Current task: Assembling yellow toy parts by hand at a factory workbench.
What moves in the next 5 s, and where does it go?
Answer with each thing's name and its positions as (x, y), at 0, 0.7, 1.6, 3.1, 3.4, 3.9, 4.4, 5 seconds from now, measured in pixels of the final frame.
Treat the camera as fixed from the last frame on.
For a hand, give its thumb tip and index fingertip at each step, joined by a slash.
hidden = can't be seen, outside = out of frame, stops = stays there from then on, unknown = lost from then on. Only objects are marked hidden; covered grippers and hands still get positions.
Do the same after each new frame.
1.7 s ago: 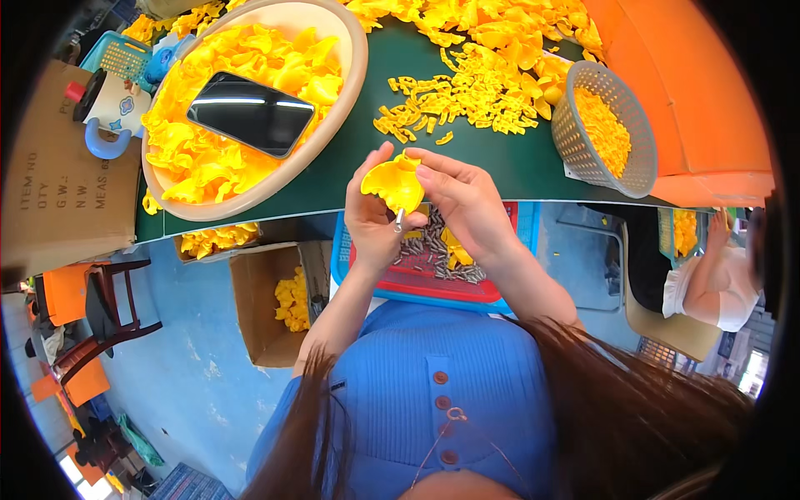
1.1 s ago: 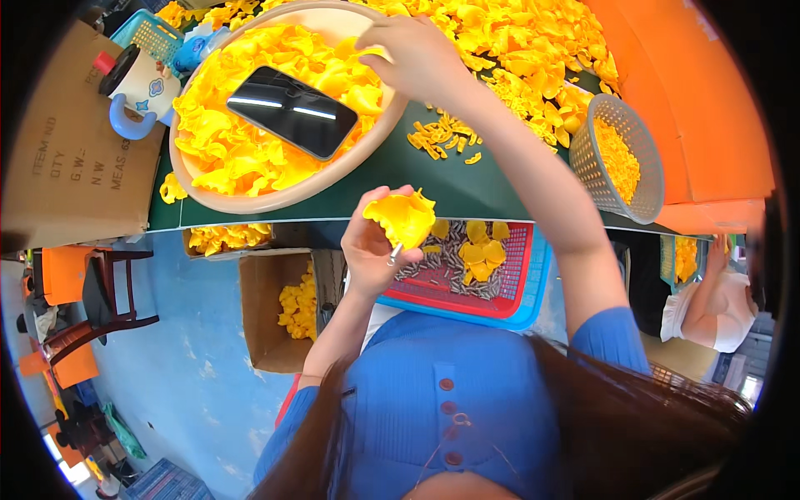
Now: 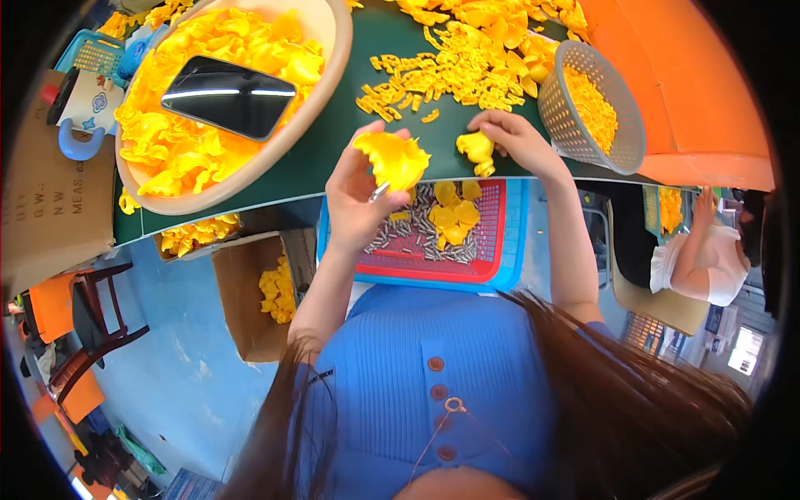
yellow toy shell half with metal pin: (392, 161) (400, 162) (400, 167) (405, 178) (406, 170) (410, 172) (399, 171) (416, 194)
yellow toy cover shell half: (476, 151) (461, 142) (424, 161) (418, 170) (421, 161) (423, 163) (410, 162) (416, 182)
left hand: (414, 197)/(380, 125) (416, 194)/(381, 126) (434, 200)/(401, 138) (431, 209)/(396, 137) (435, 202)/(397, 133) (431, 201)/(398, 134) (424, 188)/(396, 148) (400, 200)/(393, 175)
right hand: (481, 130)/(473, 132) (478, 158)/(477, 132) (427, 191)/(423, 140) (425, 198)/(418, 150) (429, 186)/(418, 142) (431, 191)/(421, 144) (419, 193)/(414, 142) (419, 221)/(417, 163)

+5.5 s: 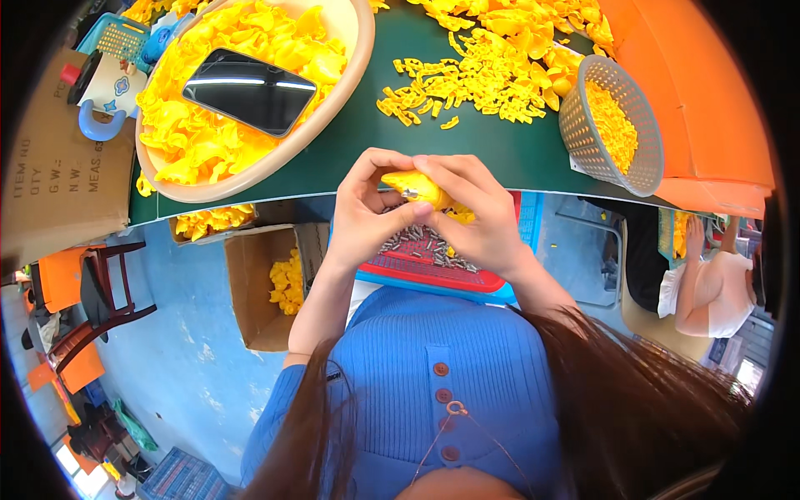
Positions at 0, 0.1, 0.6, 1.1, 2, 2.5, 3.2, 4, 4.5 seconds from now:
yellow toy body shell half: hidden hidden hidden hidden (433, 9) (448, 12) (400, 168) stops
small yellow plastic clip: (450, 122) (450, 122) (450, 122) (450, 122) (450, 122) (450, 122) (448, 126) (455, 139) (431, 161)
left hand: (429, 212)/(417, 168) (419, 203)/(414, 161) (417, 222)/(406, 163) (420, 214)/(405, 165) (286, 293)/(279, 296) (304, 257)/(323, 253) (389, 176)/(380, 138) (404, 188)/(394, 143) (424, 196)/(384, 154)
right hand: (423, 216)/(422, 163) (420, 218)/(426, 158) (433, 219)/(435, 171) (435, 211)/(434, 173) (436, 21)/(450, 18) (467, 11)/(470, 25) (453, 138)/(448, 124) (459, 132)/(456, 127) (444, 162)/(440, 155)

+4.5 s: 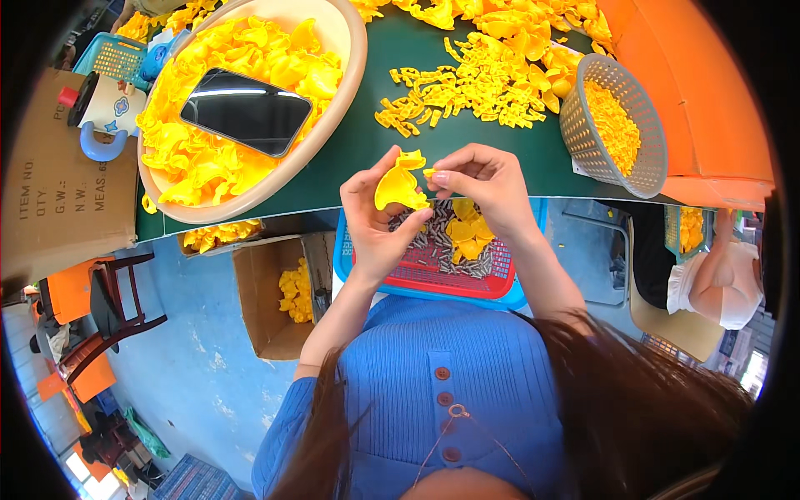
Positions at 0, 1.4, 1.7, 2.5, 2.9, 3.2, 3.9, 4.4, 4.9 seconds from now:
yellow toy body shell half: (400, 185) (403, 202) (397, 201) (407, 187) (377, 183) (390, 187) (420, 208) (421, 209) (417, 203)
left hand: (425, 209)/(383, 169) (370, 171)/(417, 195) (365, 169)/(407, 196) (367, 197)/(402, 157) (351, 195)/(364, 157) (369, 204)/(377, 160) (396, 220)/(416, 175) (392, 218)/(418, 177) (395, 209)/(417, 171)
right hand: (443, 174)/(438, 168) (430, 181)/(412, 172) (440, 186)/(411, 178) (440, 203)/(430, 183) (438, 241)/(438, 232) (438, 239)/(437, 233) (455, 192)/(453, 174) (456, 195)/(449, 179) (456, 191)/(446, 181)

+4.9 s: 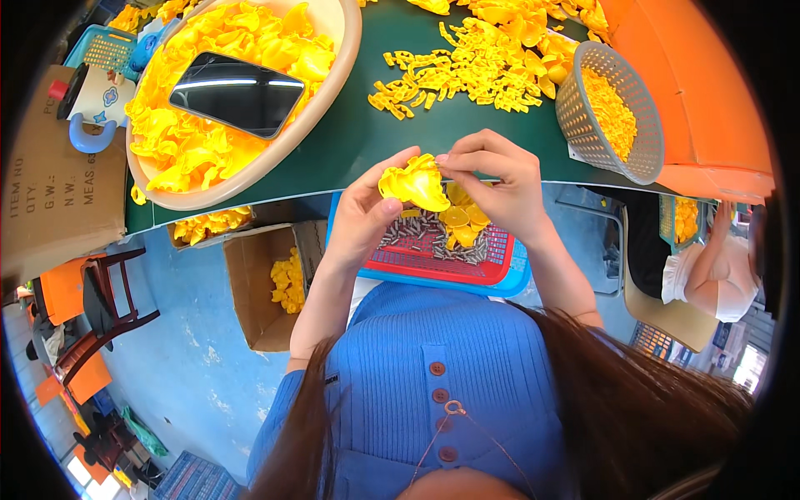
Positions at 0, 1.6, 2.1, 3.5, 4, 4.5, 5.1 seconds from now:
yellow toy body shell half: (414, 184) (390, 179) (439, 185) (417, 182) (419, 182) (424, 167) (417, 173)
metal pin: hidden (424, 168) hidden hidden hidden hidden (445, 198)
small rounded yellow insert: hidden hidden (446, 158) (418, 161) (427, 165) hidden hidden
left hand: (391, 190)/(412, 152) (382, 182)/(388, 156) (437, 194)/(430, 165) (414, 186)/(411, 164) (417, 190)/(410, 167) (429, 191)/(395, 134) (429, 201)/(397, 129)
right hand: (453, 172)/(443, 162) (460, 212)/(459, 203) (474, 156)/(468, 140) (431, 167)/(426, 158) (435, 170)/(430, 162) (440, 154)/(440, 151) (437, 155)/(432, 142)

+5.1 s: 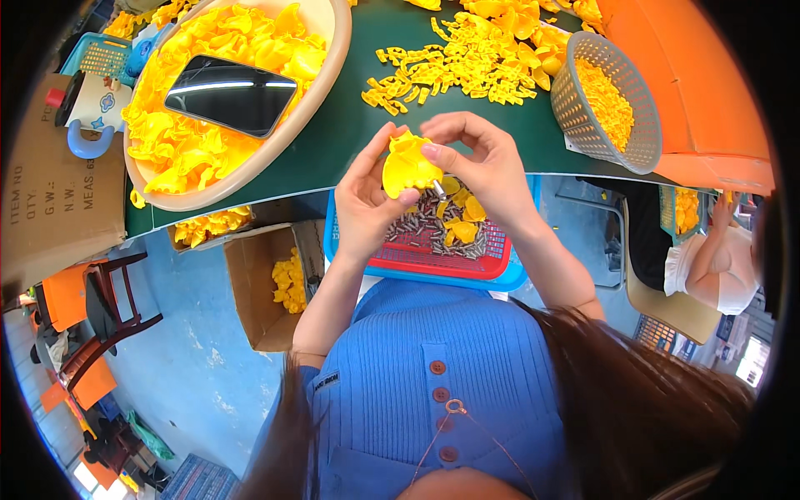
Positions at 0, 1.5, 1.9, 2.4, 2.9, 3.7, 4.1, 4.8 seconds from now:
yellow toy body shell half: (410, 166) (305, 182) (353, 165) (422, 157) (421, 158) (407, 165) (409, 169) (411, 174)
metal pin: (439, 190) (300, 213) (322, 184) (396, 163) (402, 168) (403, 188) (408, 193) (413, 195)
yellow toy cover shell half: hidden hidden hidden (510, 112) (510, 112) (465, 133) (470, 118) (424, 162)
left hand: (424, 194)/(389, 124) (313, 215)/(310, 147) (329, 188)/(360, 131) (405, 169)/(424, 137) (410, 166)/(421, 138) (427, 188)/(410, 146) (429, 198)/(410, 144) (433, 201)/(417, 144)
right hand: (430, 147)/(424, 135) outside (484, 113)/(478, 104) (448, 170)/(438, 145) (456, 165)/(451, 150) (465, 154)/(472, 117) (473, 147)/(472, 105) (436, 194)/(425, 144)

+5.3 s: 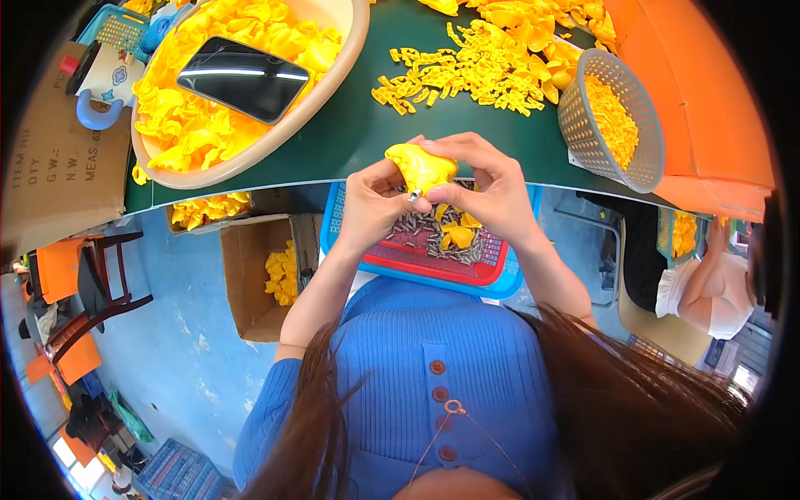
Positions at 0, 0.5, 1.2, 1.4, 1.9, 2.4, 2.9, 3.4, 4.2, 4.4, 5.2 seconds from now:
yellow toy body shell half: (412, 175) (409, 168) (424, 184) (423, 177) (425, 179) (433, 169) (422, 164) (425, 173) (420, 171) (427, 174) (427, 172)
metal pin: (414, 195) (406, 180) (427, 169) (417, 169) (383, 163) (397, 143) (415, 124) (422, 134) (411, 131) (416, 132) (420, 131)
yellow toy cover shell half: (425, 165) (421, 160) (432, 171) (436, 168) (431, 167) (441, 158) (435, 160) (435, 170) (429, 168) (435, 171) (436, 168)
left hand: (434, 206)/(422, 148) (430, 192)/(422, 144) (404, 178)/(406, 156) (421, 188)/(416, 150) (396, 181)/(396, 152) (420, 172)/(399, 124) (440, 205)/(405, 131) (434, 213)/(413, 143) (434, 211)/(409, 140) (437, 216)/(416, 145) (438, 216)/(424, 148)
right hand: (433, 197)/(427, 148) (432, 189)/(427, 137) (427, 209)/(430, 154) (429, 201)/(431, 147) (422, 206)/(434, 144) (426, 194)/(452, 141) (447, 197)/(447, 144) (450, 205)/(450, 154) (441, 201)/(443, 149) stops

